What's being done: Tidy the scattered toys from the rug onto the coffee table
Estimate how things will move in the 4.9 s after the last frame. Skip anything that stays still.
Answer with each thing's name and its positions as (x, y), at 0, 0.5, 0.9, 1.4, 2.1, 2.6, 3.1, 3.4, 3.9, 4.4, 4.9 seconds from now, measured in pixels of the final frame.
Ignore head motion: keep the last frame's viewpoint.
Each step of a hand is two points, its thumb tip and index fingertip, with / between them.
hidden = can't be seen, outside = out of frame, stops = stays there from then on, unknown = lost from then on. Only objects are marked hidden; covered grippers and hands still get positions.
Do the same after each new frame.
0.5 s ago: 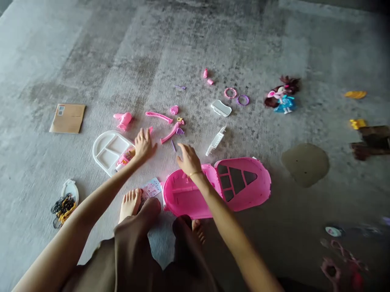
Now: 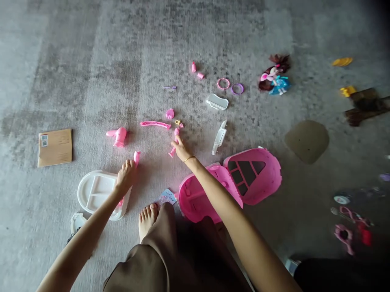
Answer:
curved pink plastic leg: (135, 161) (207, 184) hidden hidden hidden hidden hidden hidden hidden hidden hidden
curved pink plastic leg: (175, 144) (206, 196) hidden hidden hidden hidden hidden hidden hidden hidden hidden
pink toy hair dryer: (118, 135) (118, 135) (118, 135) (143, 125) (188, 190) (193, 194) (193, 194) (193, 194) (193, 194) hidden hidden
small purple toy piece: (184, 151) (184, 151) (184, 151) (208, 180) hidden hidden hidden hidden hidden hidden hidden
small round pink toy: (170, 114) (170, 114) (170, 114) (170, 114) (167, 116) (195, 142) hidden hidden hidden hidden hidden
long white plastic piece: (219, 137) (219, 137) (219, 137) (219, 137) (219, 137) (219, 137) (219, 137) (216, 139) (228, 135) stops
pink toy lipstick: (194, 67) (194, 67) (194, 67) (194, 67) (194, 67) (194, 67) (194, 67) (194, 67) (194, 67) (204, 88) (229, 85)
pink lipstick cap: (200, 75) (200, 75) (200, 75) (200, 75) (200, 75) (200, 75) (200, 75) (200, 75) (200, 75) (205, 91) hidden
pink toy bracelet: (223, 84) (223, 84) (223, 84) (223, 84) (223, 84) (223, 84) (223, 84) (223, 84) (223, 84) (223, 84) (224, 94)
left hand: (135, 168)/(135, 166) (196, 193)/(200, 187) (151, 142)/(143, 131) (162, 129)/(162, 122) (200, 194)/(204, 180) (182, 165)/(185, 161) (179, 147)/(181, 139) (178, 103)/(175, 92) (197, 61)/(193, 58) (218, 89)/(212, 85) (240, 89)/(235, 90)
right hand: (178, 145)/(172, 146) (213, 204)/(203, 197) (194, 167)/(184, 159) (200, 183)/(196, 184) (172, 122)/(172, 110) (197, 143)/(195, 140) (212, 157)/(219, 143) (216, 141)/(224, 134) (233, 124)/(235, 131) stops

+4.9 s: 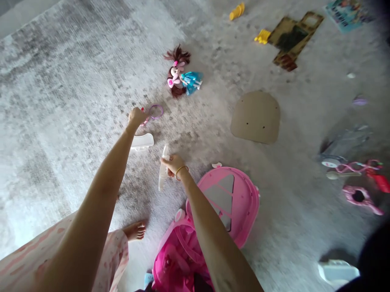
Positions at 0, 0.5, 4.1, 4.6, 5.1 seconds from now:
long white plastic piece: (163, 167) (162, 168) (176, 262) (176, 262) hidden
pink toy lipstick: (141, 110) (149, 109) hidden hidden hidden
pink toy bottle with gold cap: outside outside outside outside (156, 273)

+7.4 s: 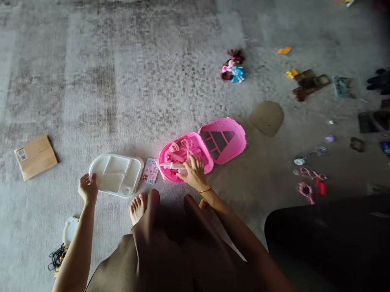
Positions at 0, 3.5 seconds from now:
pink toy suitcase: (202, 151) (247, 115)
white divided tray: (116, 174) (139, 140)
left hand: (95, 174)/(90, 174) (261, 114)/(256, 99)
right hand: (178, 172)/(183, 165) (252, 130)/(255, 124)

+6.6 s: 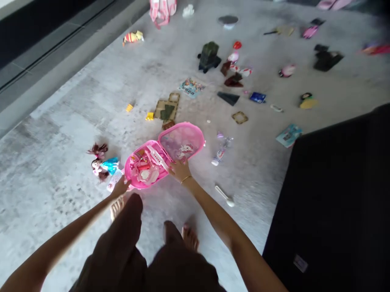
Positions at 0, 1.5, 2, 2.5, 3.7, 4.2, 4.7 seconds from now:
pink toy suitcase: (163, 155) (183, 153) stops
yellow toy cone: (129, 108) hidden hidden (189, 137) (169, 151) stops
yellow toy block: (150, 116) hidden hidden (189, 144) (178, 148) stops
small lilac toy piece: (219, 135) hidden hidden hidden (215, 123) (214, 114) hidden

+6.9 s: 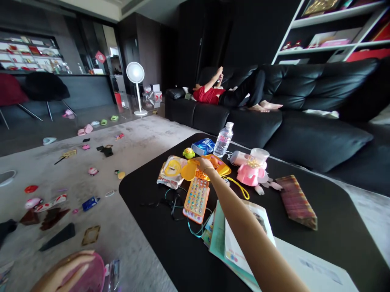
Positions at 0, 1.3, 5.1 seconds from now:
yellow and red toy food: hidden (129, 201) outside
right hand: (198, 165)/(193, 160) (120, 211)/(124, 207) outside

